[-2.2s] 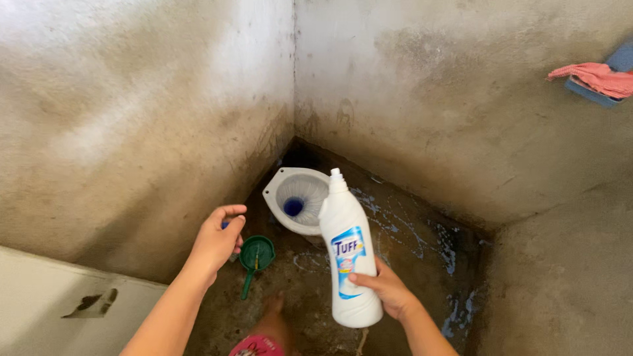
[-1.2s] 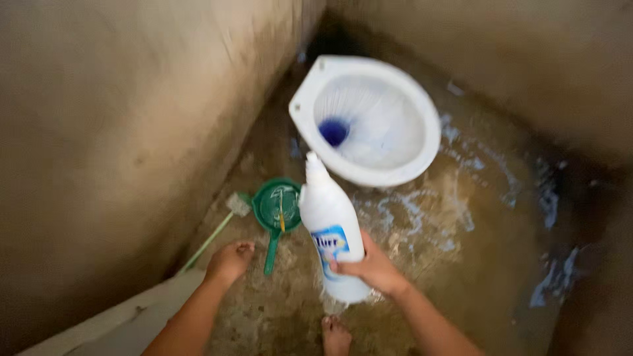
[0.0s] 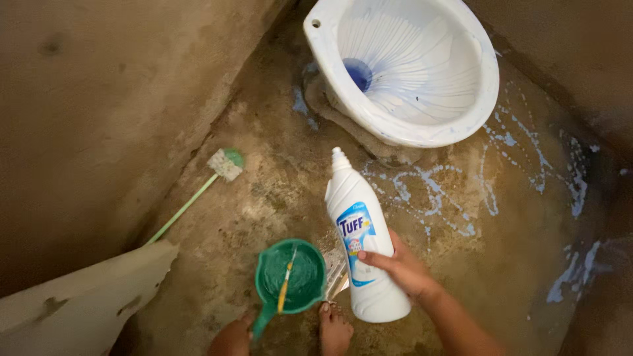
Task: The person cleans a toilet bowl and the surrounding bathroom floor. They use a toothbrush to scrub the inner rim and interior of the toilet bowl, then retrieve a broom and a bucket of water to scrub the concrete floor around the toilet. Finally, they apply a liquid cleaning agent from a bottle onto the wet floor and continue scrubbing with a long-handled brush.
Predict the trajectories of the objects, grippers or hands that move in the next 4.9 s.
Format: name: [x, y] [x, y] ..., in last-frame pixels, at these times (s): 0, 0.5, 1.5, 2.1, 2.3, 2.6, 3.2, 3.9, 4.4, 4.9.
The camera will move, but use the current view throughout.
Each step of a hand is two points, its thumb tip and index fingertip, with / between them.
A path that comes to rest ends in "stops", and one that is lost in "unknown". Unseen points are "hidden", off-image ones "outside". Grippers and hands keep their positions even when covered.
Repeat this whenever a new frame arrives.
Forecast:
white Tuff cleaner bottle: [362, 240] [326, 214] outside [394, 331] [393, 295] [420, 311] outside [543, 334] [536, 315] [476, 296]
blue bottle cap: hidden hidden hidden [214, 355] outside [229, 352] [288, 348] [354, 331] [501, 310] [627, 207]
left hand: [245, 323]/[245, 309] [249, 324]/[253, 312] outside/[225, 346] outside/[238, 352] outside/[229, 355] [225, 351]/[238, 341] [299, 351]/[307, 338] [380, 339]/[381, 323] outside/[546, 307] outside
right hand: [361, 257]/[367, 231] [317, 218]/[317, 216] outside [425, 350]/[399, 341] [433, 302]/[407, 293] [467, 323]/[437, 307] outside outside/[587, 348] outside/[591, 344] outside/[579, 328]

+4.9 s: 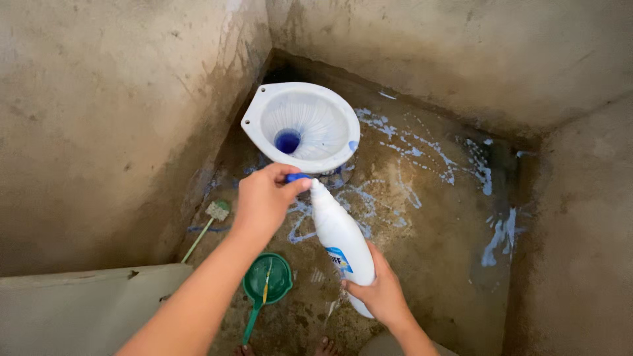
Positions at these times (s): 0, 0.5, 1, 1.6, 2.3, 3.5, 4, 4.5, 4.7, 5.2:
white Tuff cleaner bottle: [343, 245] [311, 252] [288, 270] [280, 266] [224, 244] [215, 271] [215, 271] [215, 271] [215, 271] hidden
blue bottle cap: [298, 179] [263, 209] [239, 242] [236, 240] hidden [200, 289] [200, 289] [200, 289] [200, 289] hidden
light green long-handled toilet brush: [203, 232] [203, 232] [203, 232] [203, 232] [203, 232] [207, 231] [212, 231] [239, 195] [231, 180] [228, 164]
left hand: [306, 185]/[297, 176] [271, 216]/[271, 208] [246, 238]/[245, 234] [244, 242]/[233, 239] [222, 243]/[212, 241] [209, 242]/[206, 241] [218, 246]/[213, 240] [234, 205]/[235, 202] [231, 190]/[230, 186] [229, 168]/[230, 166]
right hand: [343, 285]/[361, 238] [327, 293]/[330, 244] [310, 309]/[310, 258] [306, 302]/[303, 256] [308, 261]/[312, 251] [256, 207]/[250, 211] [265, 236]/[259, 241] [276, 270]/[271, 271] [273, 263]/[271, 265] [214, 180]/[207, 175]

